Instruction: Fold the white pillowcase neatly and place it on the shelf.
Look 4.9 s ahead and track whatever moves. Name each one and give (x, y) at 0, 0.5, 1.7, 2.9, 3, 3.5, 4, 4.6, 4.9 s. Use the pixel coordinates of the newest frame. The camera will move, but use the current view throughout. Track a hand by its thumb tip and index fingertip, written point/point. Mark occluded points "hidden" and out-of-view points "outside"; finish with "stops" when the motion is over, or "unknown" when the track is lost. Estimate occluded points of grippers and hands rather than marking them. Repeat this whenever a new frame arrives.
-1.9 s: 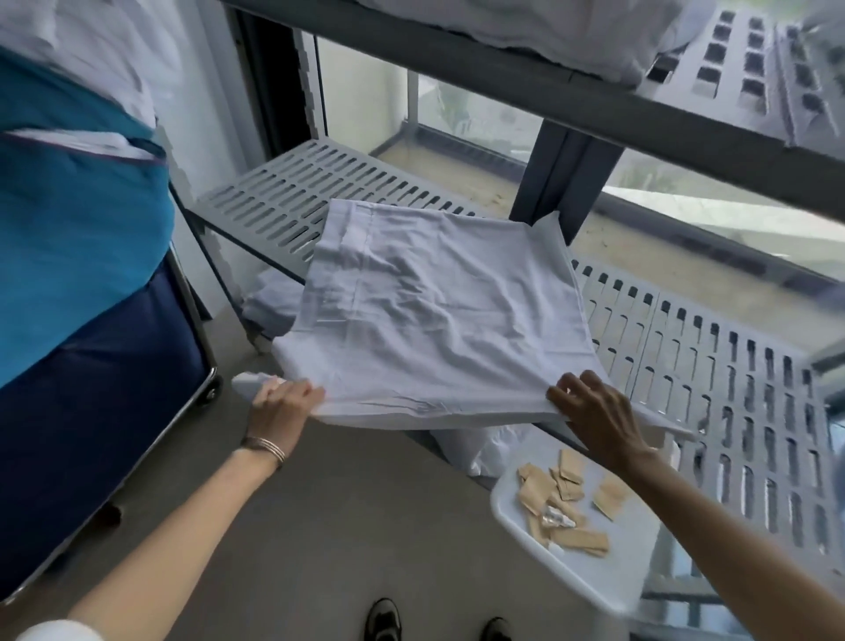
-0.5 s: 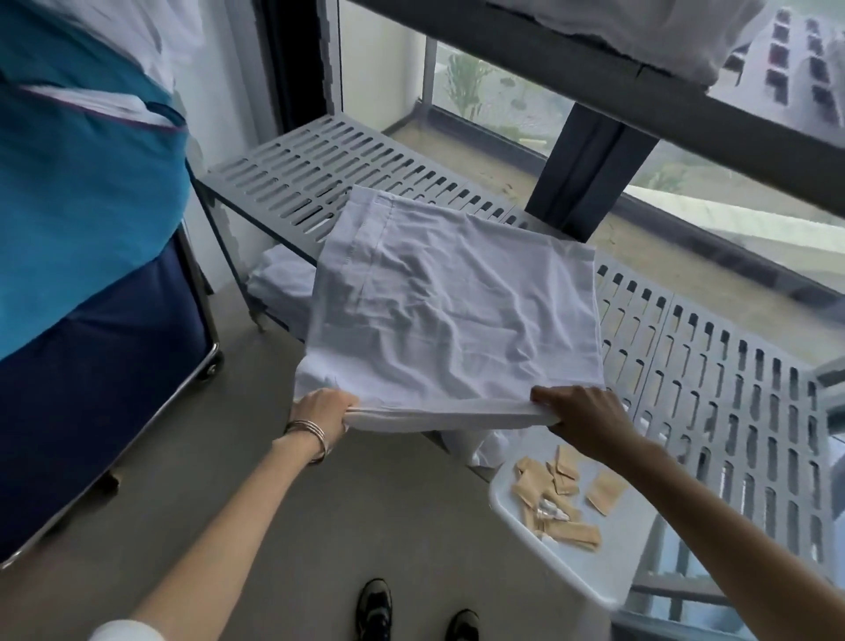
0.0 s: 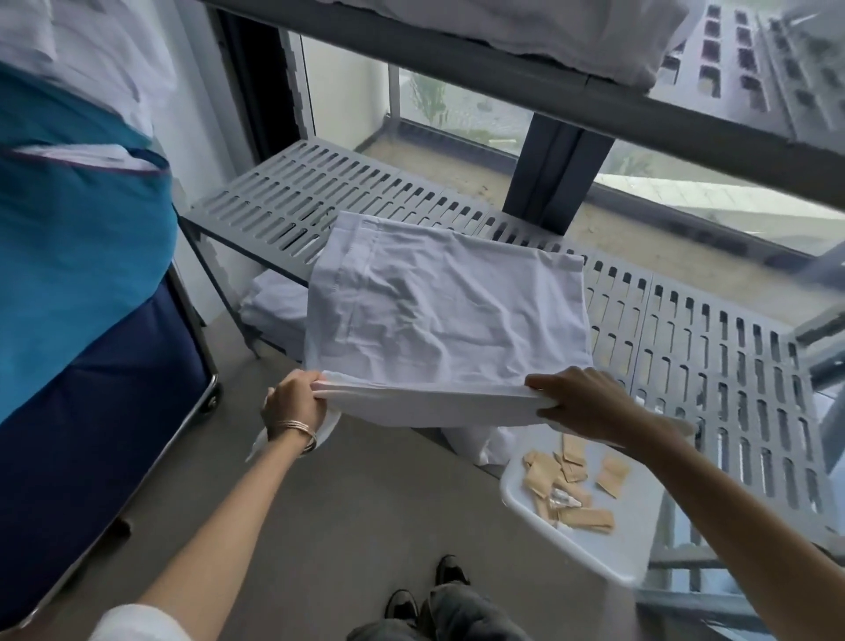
white pillowcase: (446, 324) (464, 305) (482, 291) (466, 287) (465, 287) (469, 294) (462, 293) (460, 279) (462, 291)
left hand: (316, 383)/(323, 391) (346, 302)/(349, 301) (397, 365)/(424, 343) (343, 253)/(347, 253) (333, 243)/(332, 249) (360, 382)/(366, 385) (384, 366)/(379, 374) (366, 361)/(375, 344) (400, 364)/(418, 331)
right hand: (536, 404)/(524, 384) (569, 322)/(564, 322) (504, 357)/(491, 320) (383, 383)/(385, 374) (381, 378)/(383, 368) (397, 403)/(392, 388) (454, 390)/(445, 373) (419, 360)/(415, 340) (468, 381)/(456, 337)

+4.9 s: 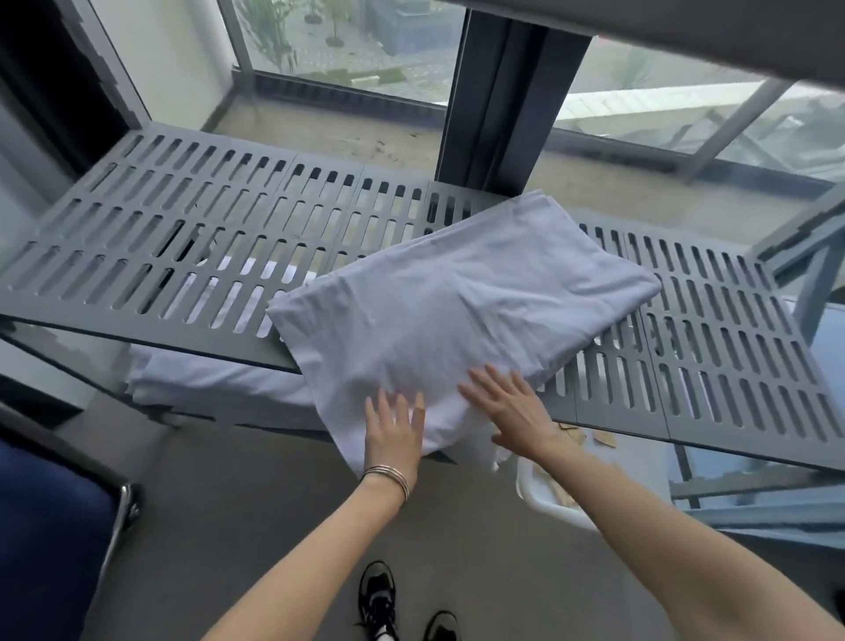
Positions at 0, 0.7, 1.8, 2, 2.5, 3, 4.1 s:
white pillowcase: (452, 315) (410, 311) (402, 310) (401, 311) (407, 308) (361, 342) (344, 343)
left hand: (403, 436)/(412, 385) (275, 338)/(295, 335) (481, 436)/(468, 365) (478, 437)/(472, 364) (504, 418)/(517, 393) (363, 485)/(370, 401) (254, 473)/(261, 438)
right hand: (492, 427)/(461, 377) (463, 426)/(432, 367) (494, 408)/(512, 372) (578, 472)/(525, 396) (555, 412)/(531, 361) (478, 421)/(471, 405) (466, 372)/(414, 353)

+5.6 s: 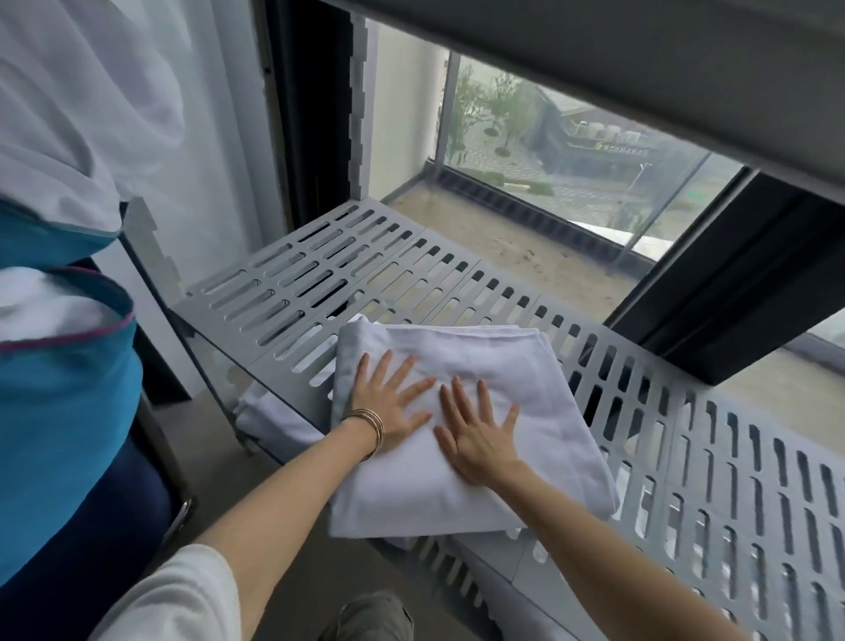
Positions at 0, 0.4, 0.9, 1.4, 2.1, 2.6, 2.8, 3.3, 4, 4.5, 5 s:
white pillowcase: (462, 426) (457, 428) (456, 430) (451, 427) (461, 423) (459, 419) (461, 407) (453, 414) outside hidden hidden
left hand: (439, 396)/(435, 375) (403, 373)/(392, 339) (413, 367)/(403, 334) (406, 361)/(384, 329) (440, 499)/(435, 444) (413, 506)/(443, 463) (412, 502)/(447, 455) (387, 475)/(402, 436) outside unknown
right hand: (431, 421)/(445, 383) (504, 416)/(510, 385) (524, 439)/(533, 409) (510, 435)/(528, 399) (469, 541)/(469, 459) (538, 536)/(509, 474) (536, 514)/(519, 445) (537, 505)/(528, 449) outside unknown

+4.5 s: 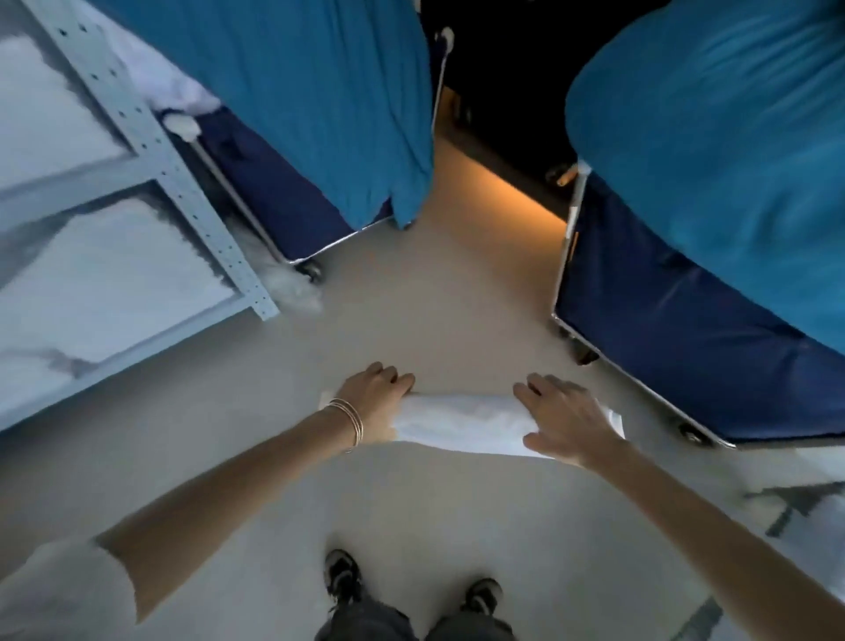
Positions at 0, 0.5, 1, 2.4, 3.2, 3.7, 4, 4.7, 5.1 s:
white pillowcase: (469, 423) (176, 442) (31, 408) outside outside outside outside outside outside
left hand: (397, 421)/(404, 384) (86, 484)/(98, 435) outside outside outside outside outside outside outside
right hand: (549, 456)/(538, 417) (228, 410)/(218, 381) (76, 361)/(60, 341) outside outside outside outside outside outside

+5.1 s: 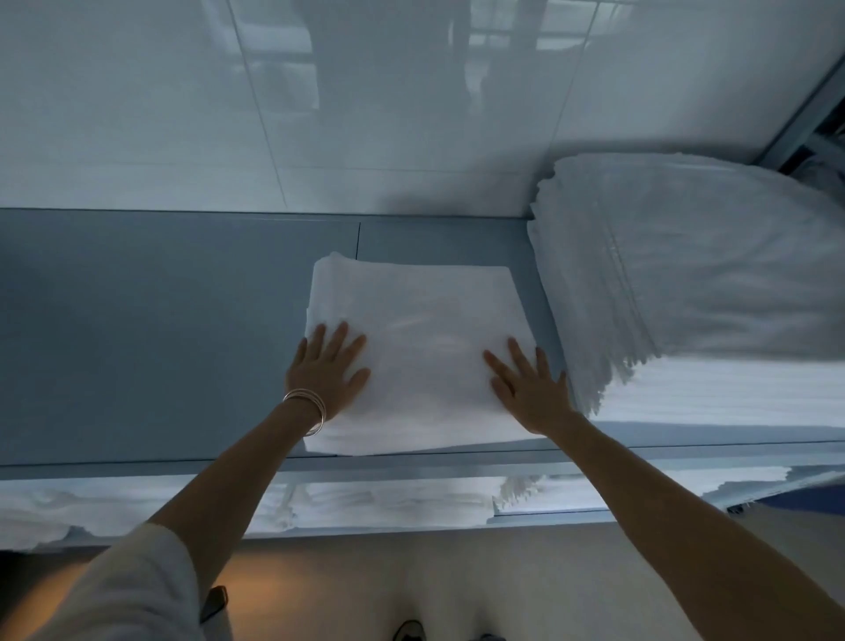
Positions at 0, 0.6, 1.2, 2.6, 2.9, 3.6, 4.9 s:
white pillowcase: (420, 354) (416, 355) (418, 354) (393, 356) (387, 358) (393, 356) (396, 349)
left hand: (367, 368)/(360, 331) (357, 367)/(334, 329) (328, 418)/(301, 368) (290, 386)/(294, 344) (438, 494)/(416, 431) (422, 485)/(424, 434) (399, 474)/(438, 447)
right hand: (494, 376)/(489, 348) (499, 390)/(496, 352) (515, 425)/(533, 375) (445, 500)/(459, 463) (495, 439)/(493, 441) (506, 359)/(513, 376) (522, 380)/(523, 372)

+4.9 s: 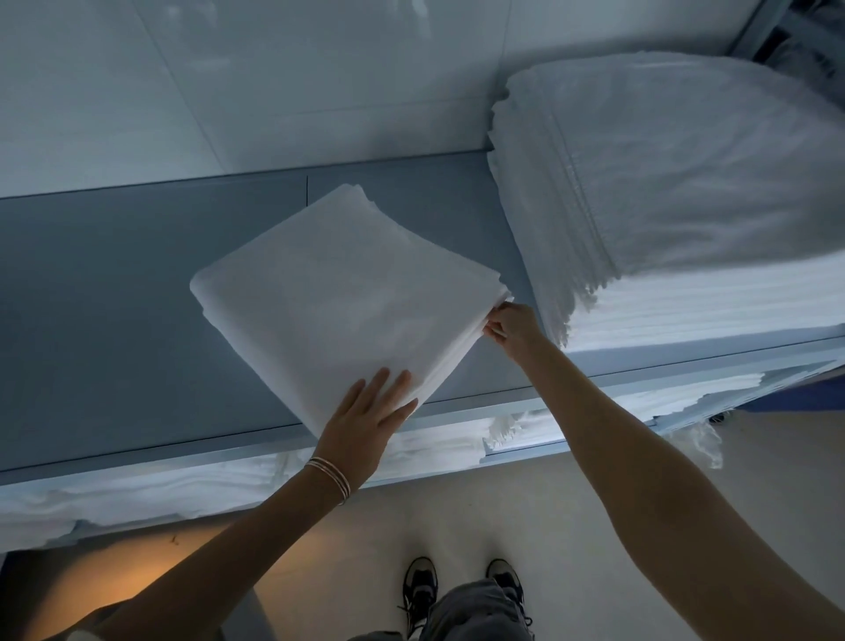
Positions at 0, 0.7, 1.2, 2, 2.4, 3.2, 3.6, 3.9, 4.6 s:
white pillowcase: (350, 307) (350, 312) (373, 312) (385, 322) (389, 312) (381, 331) (374, 334) (369, 341) (361, 335)
left hand: (369, 432)/(405, 401) (284, 416)/(304, 336) (413, 406)/(407, 363) (264, 241)/(269, 230) (273, 231)/(275, 232) (239, 385)/(232, 362) (241, 424)/(223, 422) (274, 422)/(267, 420) (224, 377)/(212, 386)
right hand: (488, 322)/(487, 313) (339, 492)/(353, 395) (495, 408)/(482, 347) (411, 403)/(398, 327) (307, 368)/(328, 310) (337, 465)/(310, 375) (322, 457)/(306, 372) (311, 440)/(291, 362) (307, 479)/(278, 373)

